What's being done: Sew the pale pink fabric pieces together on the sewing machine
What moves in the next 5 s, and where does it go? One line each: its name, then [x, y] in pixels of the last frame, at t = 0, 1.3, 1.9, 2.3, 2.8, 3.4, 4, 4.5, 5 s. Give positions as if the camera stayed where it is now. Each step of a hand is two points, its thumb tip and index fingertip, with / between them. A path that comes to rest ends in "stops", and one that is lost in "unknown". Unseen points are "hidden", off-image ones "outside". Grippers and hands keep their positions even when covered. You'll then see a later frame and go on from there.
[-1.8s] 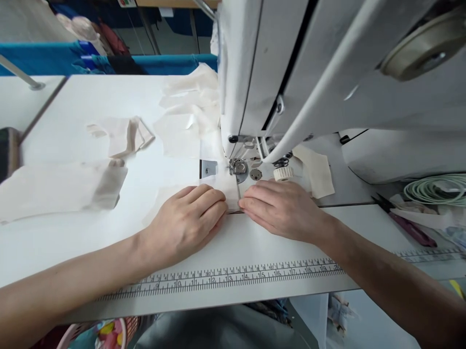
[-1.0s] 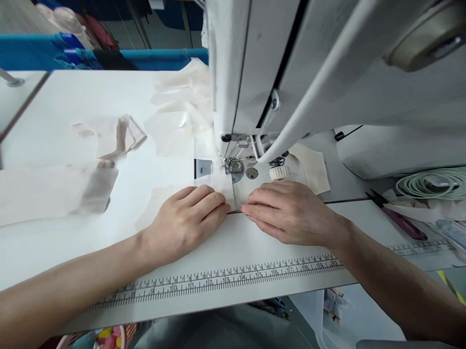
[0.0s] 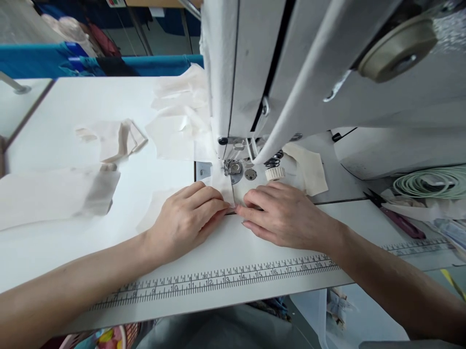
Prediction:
pale pink fabric panel with sheer end: [210, 184] [205, 187] [203, 186] [202, 188] [202, 185] [180, 172] stops
left hand: [225, 209]/[228, 208] [224, 213]/[230, 209] [224, 212]/[229, 209] [223, 213]/[229, 209] [222, 211]/[227, 209] [219, 192]/[224, 189] [217, 190]/[225, 187] [217, 192]/[226, 189] [221, 199]/[225, 195]
right hand: [245, 219]/[237, 208] [248, 219]/[238, 214] [248, 219]/[235, 211] [247, 218]/[235, 212] [246, 216]/[233, 208] [243, 198]/[232, 193] [246, 200]/[231, 192] stops

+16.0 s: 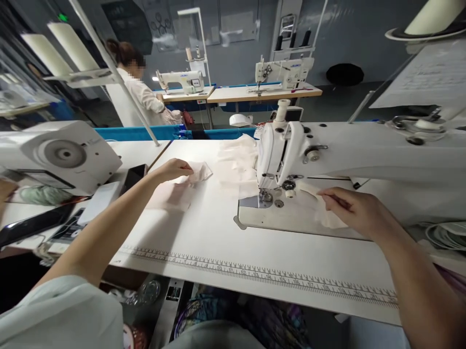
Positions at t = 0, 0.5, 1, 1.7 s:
small sheer white fabric piece: [195, 172] [241, 221] [257, 251] [250, 216]
left hand: [194, 174]/[191, 175] [229, 218]/[229, 219] [246, 269]/[259, 242] [241, 231]/[244, 204]
right hand: [326, 200]/[321, 198] [322, 201]/[317, 201] [304, 213]/[298, 215] [306, 213]/[299, 217]

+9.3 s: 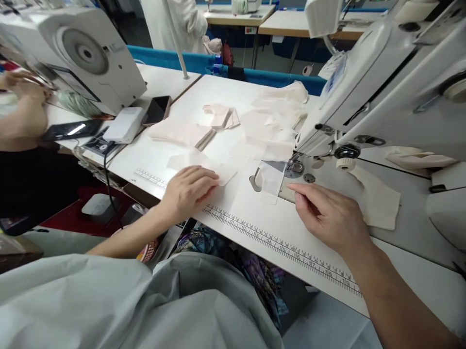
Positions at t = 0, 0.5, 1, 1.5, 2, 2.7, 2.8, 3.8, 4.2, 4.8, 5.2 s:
long pale pink fabric panel: [204, 169] [190, 180] [181, 173] [184, 176] [165, 185] [152, 182] [148, 180] [103, 167] [187, 174] [167, 173] [175, 171]
left hand: [216, 188]/[220, 185] [223, 219]/[232, 199] [218, 220]/[225, 194] [212, 222]/[222, 198] [197, 220]/[204, 208] [178, 211]/[176, 187] [167, 204]/[160, 180] [151, 172]/[158, 176] [183, 160]/[185, 153] [170, 177]/[175, 164] [181, 175]/[188, 163]
right hand: [299, 195]/[286, 188] [291, 199]/[277, 192] [286, 201]/[272, 193] [284, 201]/[272, 195] [226, 242]/[221, 243] [219, 231]/[203, 217] [219, 233]/[205, 221] [213, 201]/[207, 203] [241, 176]/[234, 174] [234, 182]/[226, 177] [232, 183]/[224, 178]

